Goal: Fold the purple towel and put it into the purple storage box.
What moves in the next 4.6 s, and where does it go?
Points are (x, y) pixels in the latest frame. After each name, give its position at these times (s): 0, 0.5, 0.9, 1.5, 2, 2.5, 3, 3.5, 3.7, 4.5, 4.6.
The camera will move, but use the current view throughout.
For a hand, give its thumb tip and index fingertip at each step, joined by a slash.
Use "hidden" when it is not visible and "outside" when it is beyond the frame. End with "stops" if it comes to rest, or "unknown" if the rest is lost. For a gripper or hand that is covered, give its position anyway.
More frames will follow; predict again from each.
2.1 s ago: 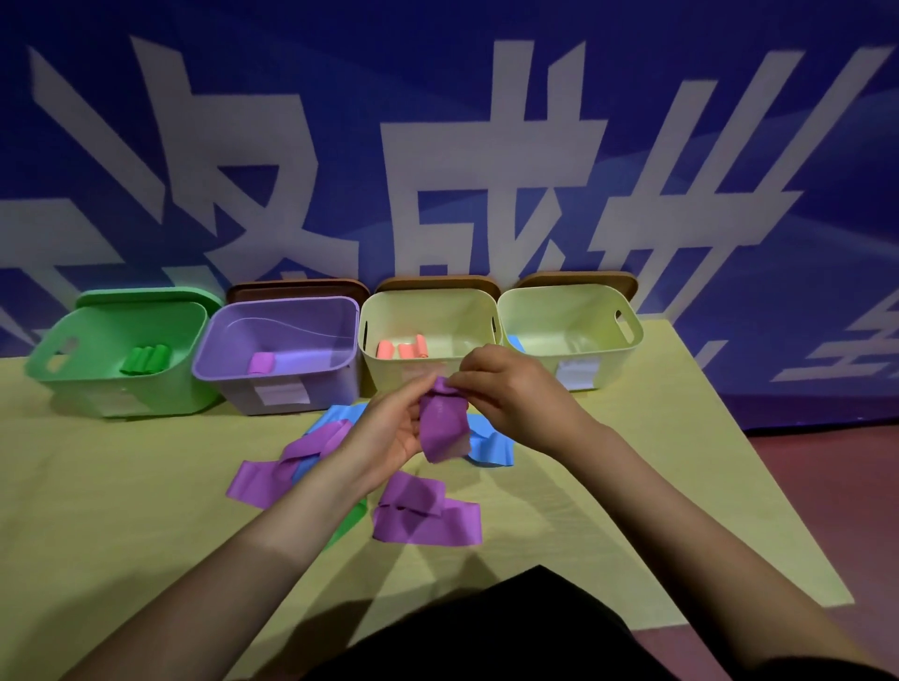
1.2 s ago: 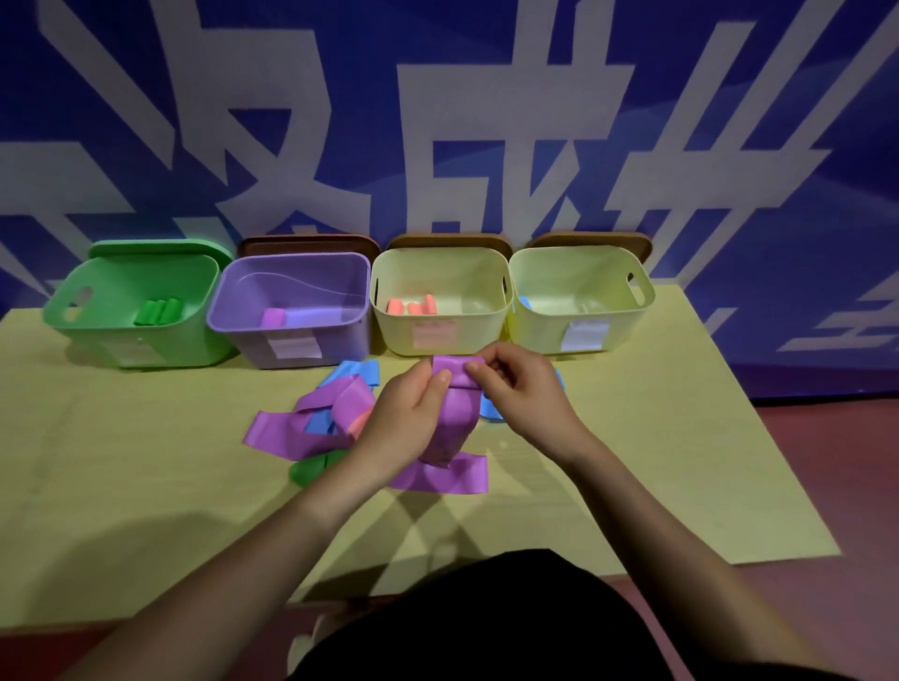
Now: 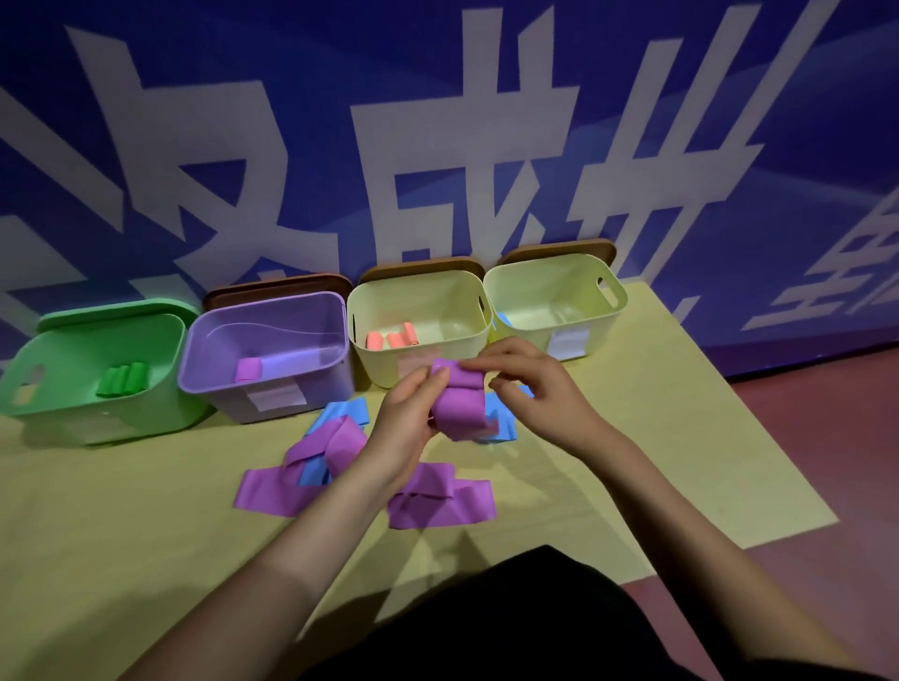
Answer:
purple towel strip: (459, 400) (455, 432) (461, 427) (468, 404) (464, 400) (467, 399) (464, 408) (474, 399) (479, 399) (470, 398) (468, 396)
left hand: (445, 370)/(461, 371) (441, 385)/(454, 409) (461, 371)/(479, 379) (470, 353)/(496, 365) (446, 348)/(480, 365) (459, 351)/(481, 358) (459, 339)/(496, 362) (467, 371)/(485, 359) (468, 359)/(487, 364) (450, 362)/(475, 364) (447, 363)/(472, 363)
right hand: (494, 380)/(462, 360) (459, 405)/(454, 402) (469, 393)/(480, 392) (480, 367)/(488, 375) (468, 364)/(475, 370) (483, 368)/(478, 350) (492, 369)/(478, 343) (485, 357)/(483, 371) (479, 368)/(492, 378) (476, 357)/(474, 329) (476, 356)/(477, 325)

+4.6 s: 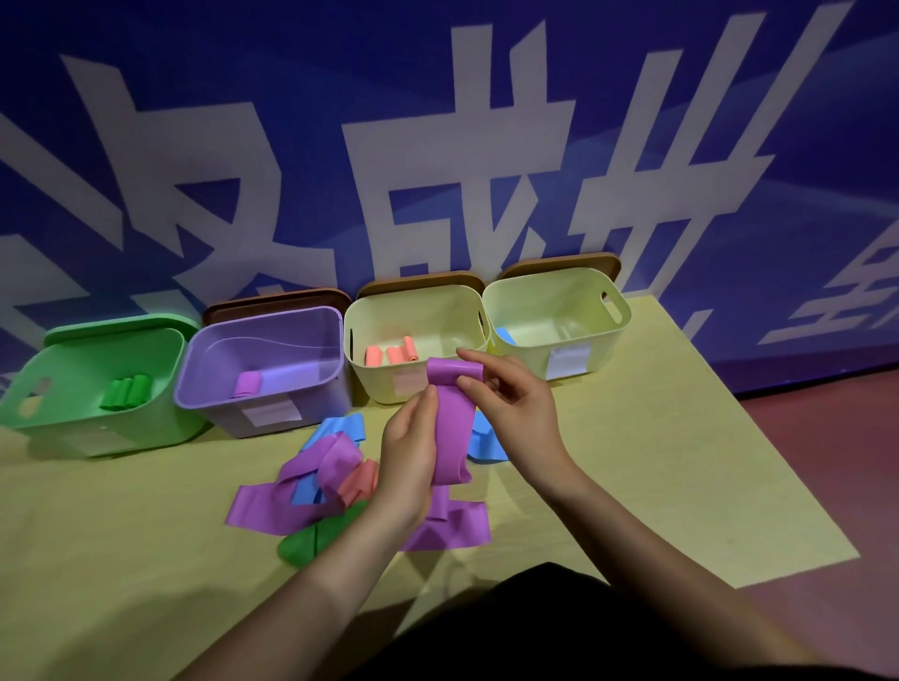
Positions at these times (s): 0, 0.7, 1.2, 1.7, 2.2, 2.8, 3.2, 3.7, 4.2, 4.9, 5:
purple towel strip: (452, 420) (426, 478) (412, 488) (285, 459) (217, 464) (203, 438) (226, 409) (205, 410) (187, 430) (245, 406) (247, 399)
left hand: (432, 385)/(457, 385) (409, 450)/(428, 453) (396, 445)/(417, 468) (276, 424)/(292, 435) (204, 437)/(233, 457) (187, 437)/(195, 458) (209, 419)/(216, 435) (193, 421)/(208, 417) (161, 423)/(194, 438) (231, 413)/(231, 393) (233, 409)/(234, 390)
right hand: (462, 378)/(461, 347) (436, 441)/(435, 460) (412, 461)/(419, 466) (290, 431)/(282, 436) (230, 464)/(212, 425) (194, 445)/(181, 415) (235, 419)/(216, 398) (204, 407)/(217, 386) (191, 421)/(191, 420) (251, 403)/(242, 403) (254, 395)/(248, 398)

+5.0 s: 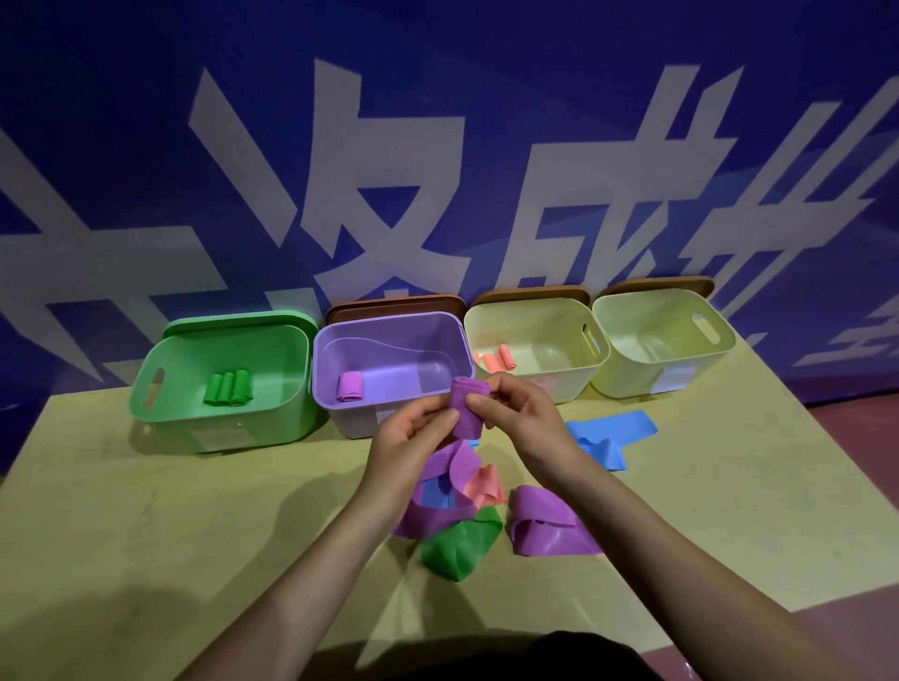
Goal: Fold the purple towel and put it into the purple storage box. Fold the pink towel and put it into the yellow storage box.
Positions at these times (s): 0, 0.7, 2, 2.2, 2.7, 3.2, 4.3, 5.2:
purple towel strip: (468, 407) (398, 374) (368, 379) stops
left hand: (450, 415)/(457, 398) (395, 382)/(405, 370) (308, 357)/(311, 344) (309, 356)/(310, 343) (308, 357)/(312, 343) (310, 356)/(312, 344) (349, 338)/(357, 329) (488, 488)/(497, 493)
right hand: (468, 403)/(474, 406) (397, 360)/(399, 365) (370, 374)/(375, 378) (372, 376)/(378, 377) (379, 371)/(387, 375) (389, 371)/(387, 384) (399, 325)/(395, 337) (529, 484)/(523, 479)

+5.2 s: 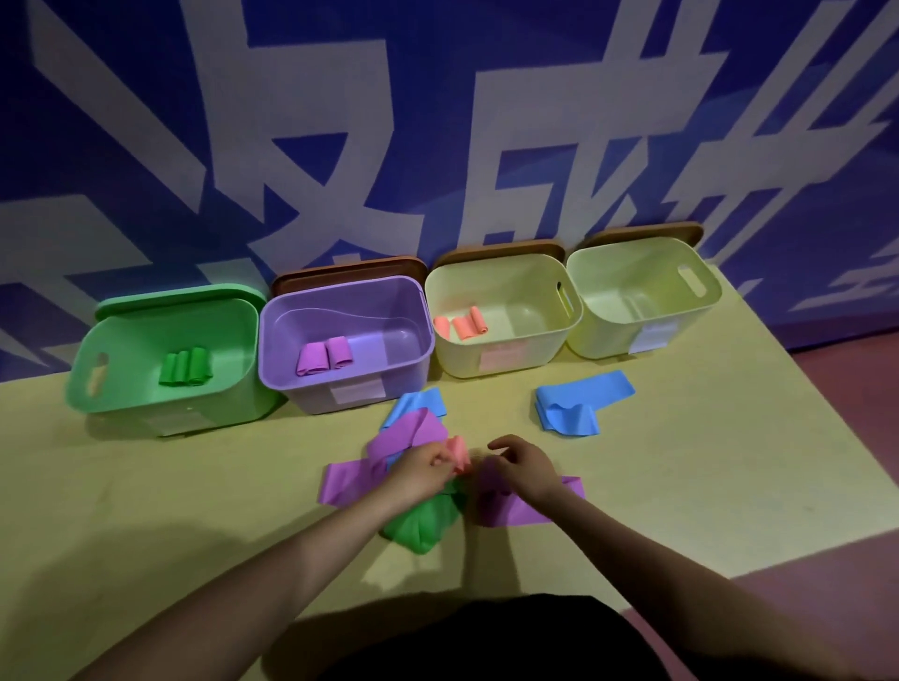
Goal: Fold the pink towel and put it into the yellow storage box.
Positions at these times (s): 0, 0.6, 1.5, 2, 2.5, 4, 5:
pink towel strip: (455, 454) (432, 464) (502, 353) (488, 366) (434, 417) (551, 400) (608, 374)
purple towel strip: (379, 455) (370, 450) (401, 418) (423, 483) stops
left hand: (449, 464)/(460, 469) (394, 475)/(392, 463) (408, 335)/(447, 369) (431, 320)/(438, 323) (392, 364)/(399, 376) (520, 342)/(534, 353) (607, 308)/(635, 319)
right hand: (494, 457)/(489, 451) (455, 455)/(455, 461) (491, 291)/(498, 297) (502, 287)/(499, 300) (440, 345)/(422, 361) (591, 376)/(573, 390) (622, 309)/(624, 348)

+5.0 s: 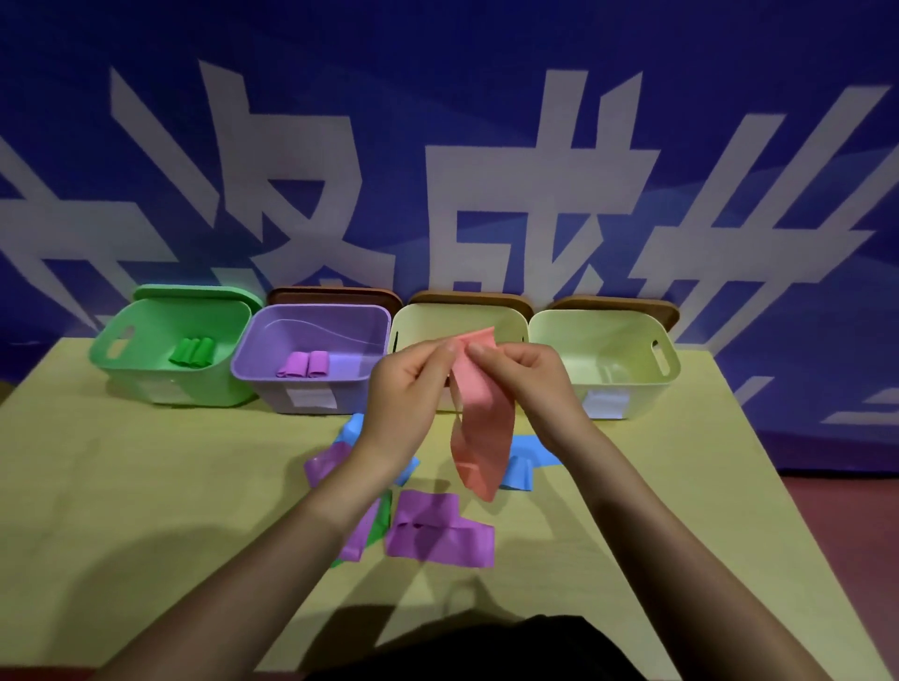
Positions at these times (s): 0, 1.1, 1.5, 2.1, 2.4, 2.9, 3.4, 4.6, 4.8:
pink towel strip: (482, 411) (347, 365) (343, 373) (356, 397) (350, 402) (401, 382) (404, 389) (373, 435) (367, 452)
left hand: (451, 341)/(471, 354) (269, 277)/(284, 275) (263, 298)/(277, 299) (282, 333)/(302, 332) (278, 316)/(295, 312) (336, 286)/(359, 285) (353, 298)/(371, 303) (392, 368)/(411, 370) (390, 369)/(413, 368)
right hand: (468, 345)/(474, 383) (406, 473)/(406, 467) (425, 458)/(422, 465) (421, 449)/(429, 465) (425, 471)/(430, 484) (464, 480)/(467, 470) (444, 478)/(442, 489) (415, 362)/(410, 355) (427, 377)/(400, 360)

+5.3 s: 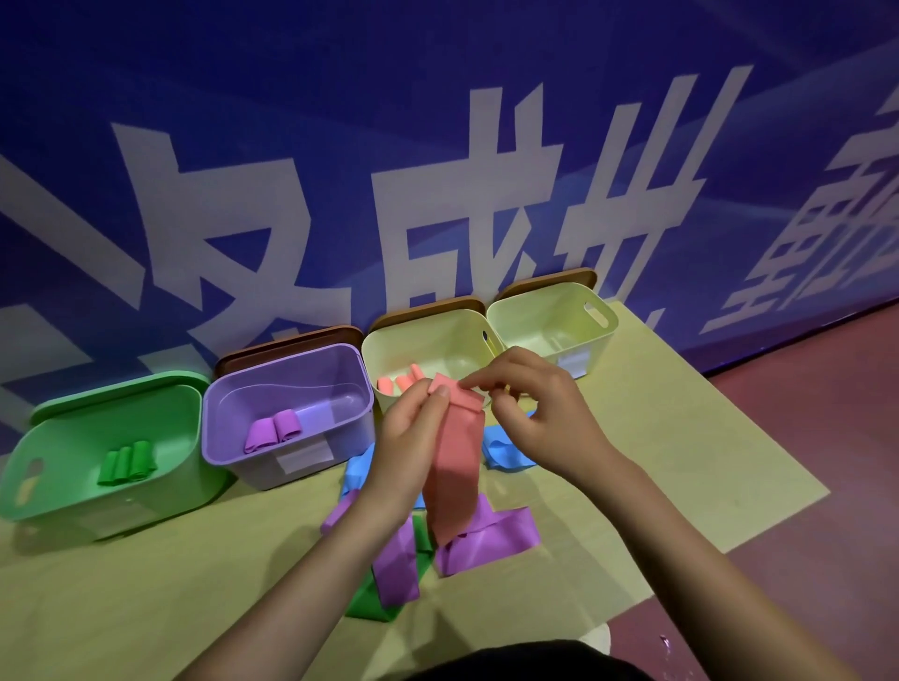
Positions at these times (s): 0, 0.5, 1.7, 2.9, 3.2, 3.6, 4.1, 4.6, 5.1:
pink towel strip: (455, 456) (452, 444) (464, 474) (466, 447) (456, 463) (438, 428) (441, 441) (472, 462) (451, 439)
left hand: (446, 384)/(469, 393) (444, 387)/(461, 397) (456, 403)/(480, 399) (462, 391)/(475, 408) (446, 383)/(465, 388) (420, 380)/(443, 377) (437, 384)/(442, 396) (467, 396)/(494, 398) (443, 385)/(462, 387)
right hand: (495, 387)/(462, 381) (470, 394)/(465, 397) (480, 399)/(473, 395) (475, 402)/(485, 410) (471, 387)/(462, 374) (457, 378)/(437, 365) (452, 390)/(444, 395) (491, 396)/(480, 384) (477, 402)/(460, 377)

